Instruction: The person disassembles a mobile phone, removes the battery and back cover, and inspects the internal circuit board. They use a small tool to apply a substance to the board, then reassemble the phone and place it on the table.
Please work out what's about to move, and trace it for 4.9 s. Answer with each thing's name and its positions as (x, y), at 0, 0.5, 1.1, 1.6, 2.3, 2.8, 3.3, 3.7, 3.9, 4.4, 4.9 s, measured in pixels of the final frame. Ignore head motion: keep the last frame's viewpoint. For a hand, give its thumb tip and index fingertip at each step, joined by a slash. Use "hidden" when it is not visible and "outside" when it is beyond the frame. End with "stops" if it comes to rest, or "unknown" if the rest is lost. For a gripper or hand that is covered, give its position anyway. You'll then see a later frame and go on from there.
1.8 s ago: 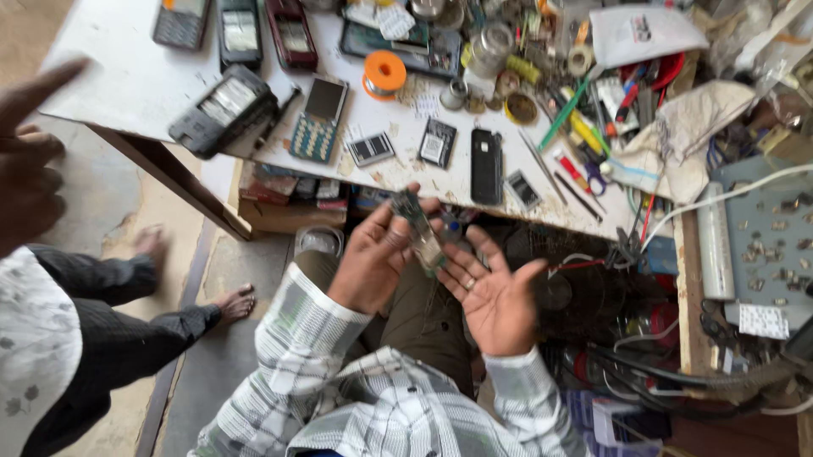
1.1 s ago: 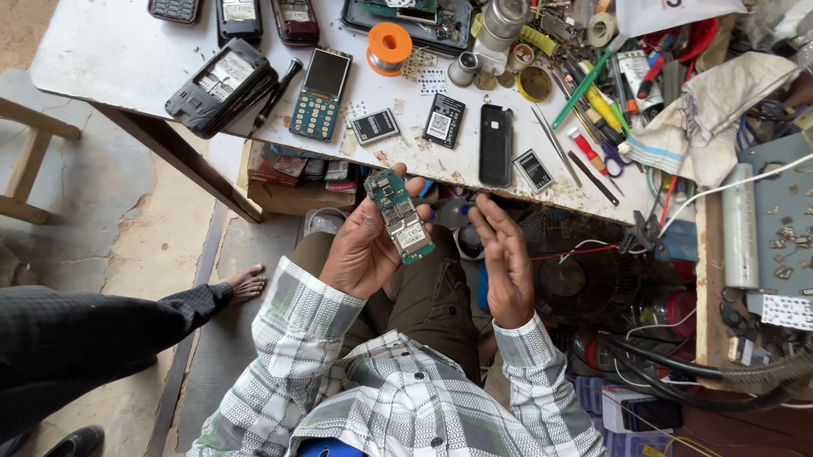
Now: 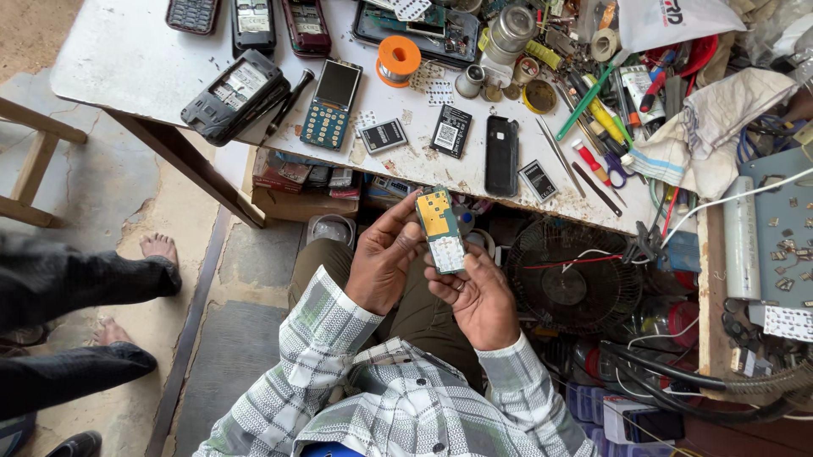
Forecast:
green phone circuit board: (441, 231) (442, 230) (441, 123) (434, 119) stops
blue keypad phone with screen: (330, 104) (330, 104) (330, 104) (330, 104) (330, 104) (331, 92) (332, 83) outside outside outside outside
left hand: (415, 228)/(420, 193) (419, 225)/(421, 195) (386, 225)/(377, 192) (338, 233)/(330, 200) (329, 232)/(320, 204) (354, 120)/(324, 84) (341, 106)/(319, 81) outside outside outside (226, 123)/(176, 50)
right hand: (474, 258)/(452, 242) (478, 253)/(444, 241) (460, 156)/(465, 122) (597, 166)/(609, 143) (538, 183)/(559, 162) (530, 170)/(544, 157) (526, 173)/(539, 159) (522, 175)/(532, 163) (520, 177)/(532, 165) (533, 178)/(544, 162) (532, 171)/(552, 164)

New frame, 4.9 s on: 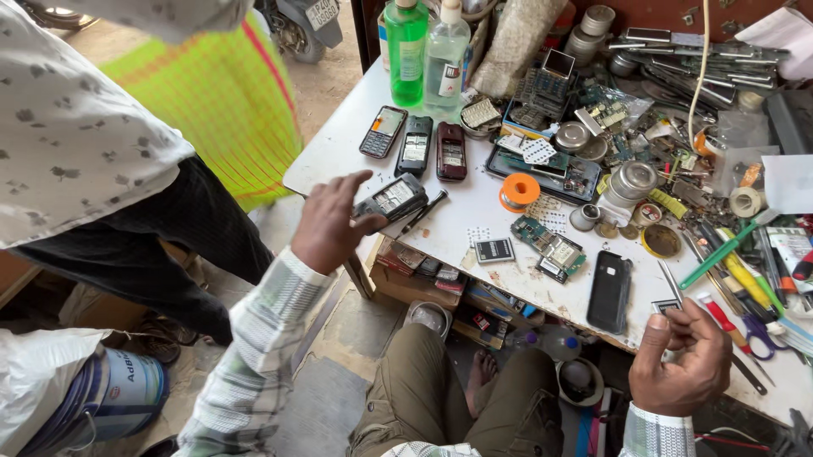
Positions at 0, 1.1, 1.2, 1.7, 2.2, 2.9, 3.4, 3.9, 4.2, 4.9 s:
bulky black phone with open back: (391, 201) (334, 184) (322, 173) (331, 158) (333, 169) stops
small black screwdriver: (423, 212) (423, 212) (423, 212) (423, 212) (423, 212) (482, 241) (756, 337) (743, 313) hidden hidden
small red glue tube: (722, 319) (722, 319) (722, 319) (722, 319) (722, 319) (722, 319) (722, 319) (722, 319) (718, 302) (778, 335)
left hand: (382, 222)/(366, 171) (330, 206)/(311, 166) (323, 196)/(296, 157) (338, 187)/(305, 128) (440, 183)/(443, 155) (459, 256)/(467, 245) (538, 296)/(547, 251) (460, 204)/(452, 202) stops
right hand: (656, 317)/(683, 314) (661, 319)/(688, 317) (661, 318)/(689, 316) (661, 313)/(691, 309) (660, 315)/(689, 308) (635, 340)/(666, 330) (772, 360)/(780, 355) (725, 328)/(747, 305) (720, 321)/(742, 297) (760, 339)/(791, 337)

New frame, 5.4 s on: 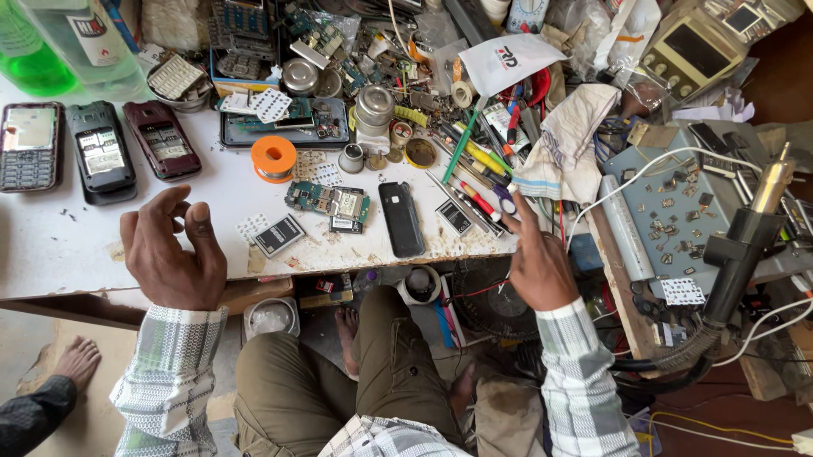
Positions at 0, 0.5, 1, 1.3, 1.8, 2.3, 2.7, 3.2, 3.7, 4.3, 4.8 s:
green phone circuit board: (327, 203) (327, 203) (327, 203) (327, 203) (327, 203) (327, 195) (346, 202) (363, 231) (343, 199) (338, 178) (338, 178)
green toothbrush: (461, 143) (461, 143) (466, 133) (477, 114) (513, 176) (501, 183) stops
maroon phone back housing: (161, 140) (161, 140) (161, 140) (161, 140) (161, 140) (161, 140) (161, 140) (161, 140) (161, 140) (160, 123) (176, 126)
left hand: (198, 200)/(184, 197) (198, 199)/(184, 192) (200, 199)/(185, 190) (197, 201)/(184, 189) (170, 204)/(144, 177) (167, 212)/(130, 162) (272, 232)/(245, 188) (346, 240)/(322, 195) (226, 221)/(201, 194) (99, 191)/(51, 169) (112, 191)/(65, 171)
right hand: (524, 249)/(522, 190) (447, 224)/(480, 184) (464, 157)/(485, 133) (470, 147)/(485, 123) (496, 173)/(510, 155) (345, 223)/(346, 167) (365, 236)/(385, 192) (372, 269)/(399, 225) (344, 232)/(363, 179) (158, 162)/(192, 133) (188, 137)/(215, 131)

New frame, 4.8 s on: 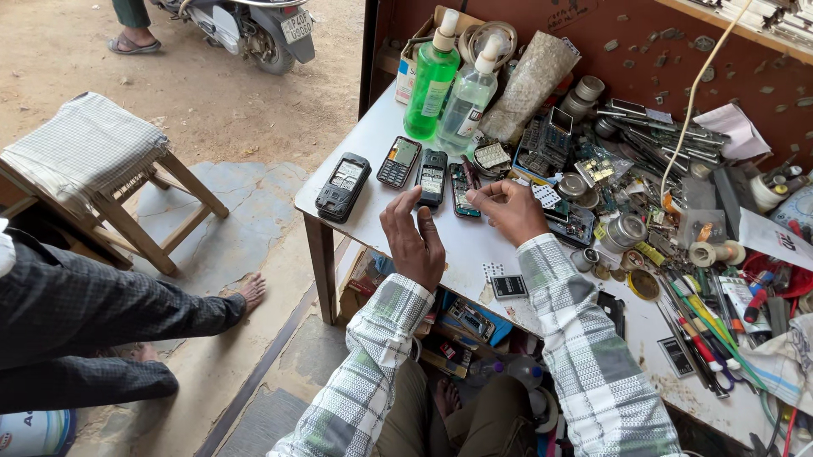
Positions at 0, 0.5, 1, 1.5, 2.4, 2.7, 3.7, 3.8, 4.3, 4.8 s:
green phone circuit board: (462, 192) hidden hidden hidden (444, 229) (444, 232) (447, 230) (447, 230) (449, 229) (457, 231)
left hand: (424, 211)/(416, 189) (423, 211)/(416, 189) (424, 209)/(416, 187) (423, 209)/(420, 187) (413, 215)/(446, 216) (412, 218)/(440, 216) (416, 216)/(445, 214) (415, 217)/(445, 214) (421, 218)/(446, 212) (438, 229)/(446, 208)
right hand: (469, 198)/(481, 200) (451, 208)/(475, 201) (459, 208)/(482, 191) (462, 206)/(488, 189) (473, 221)/(501, 201) (489, 175)/(487, 184) (485, 195)/(482, 197) (474, 203)/(476, 193) (478, 207)/(475, 195) (459, 222)/(460, 214)

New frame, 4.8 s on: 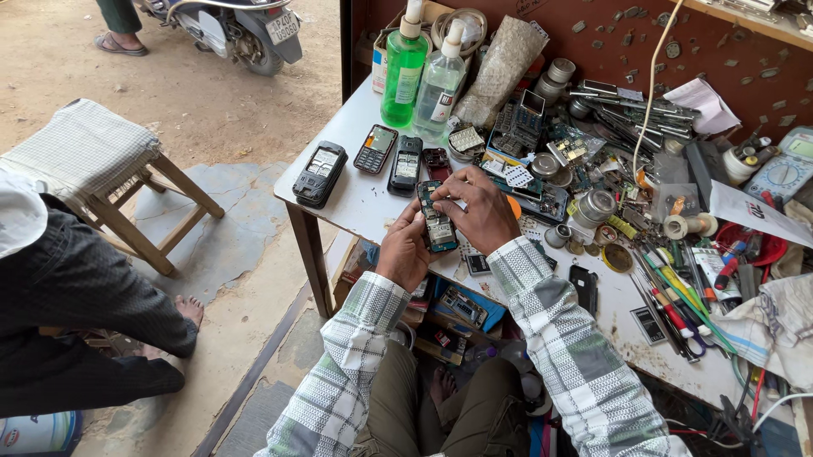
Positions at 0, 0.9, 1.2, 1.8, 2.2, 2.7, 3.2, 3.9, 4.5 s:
green phone circuit board: (437, 216) (434, 219) (435, 220) (507, 185) (571, 220) (622, 282) (609, 294) (540, 273) (465, 198)
phone front housing with keypad: (437, 218) (437, 226) (437, 225) (433, 215) (437, 171) (435, 173) (431, 165) (414, 297) (412, 325)
left hand: (419, 215)/(427, 195) (427, 207)/(419, 188) (421, 205)/(423, 186) (437, 224)/(419, 183) (437, 175)/(424, 128) (440, 177)/(435, 154) (427, 174)/(411, 141) (404, 318)/(410, 278) (409, 335)/(412, 297)
right hand: (437, 206)/(438, 198) (443, 207)/(441, 203) (443, 207)/(439, 201) (513, 175)/(513, 165) (581, 211)/(574, 194) (642, 265)/(604, 252) (621, 285)/(602, 261) (551, 268)/(550, 256) (474, 200)/(486, 177)

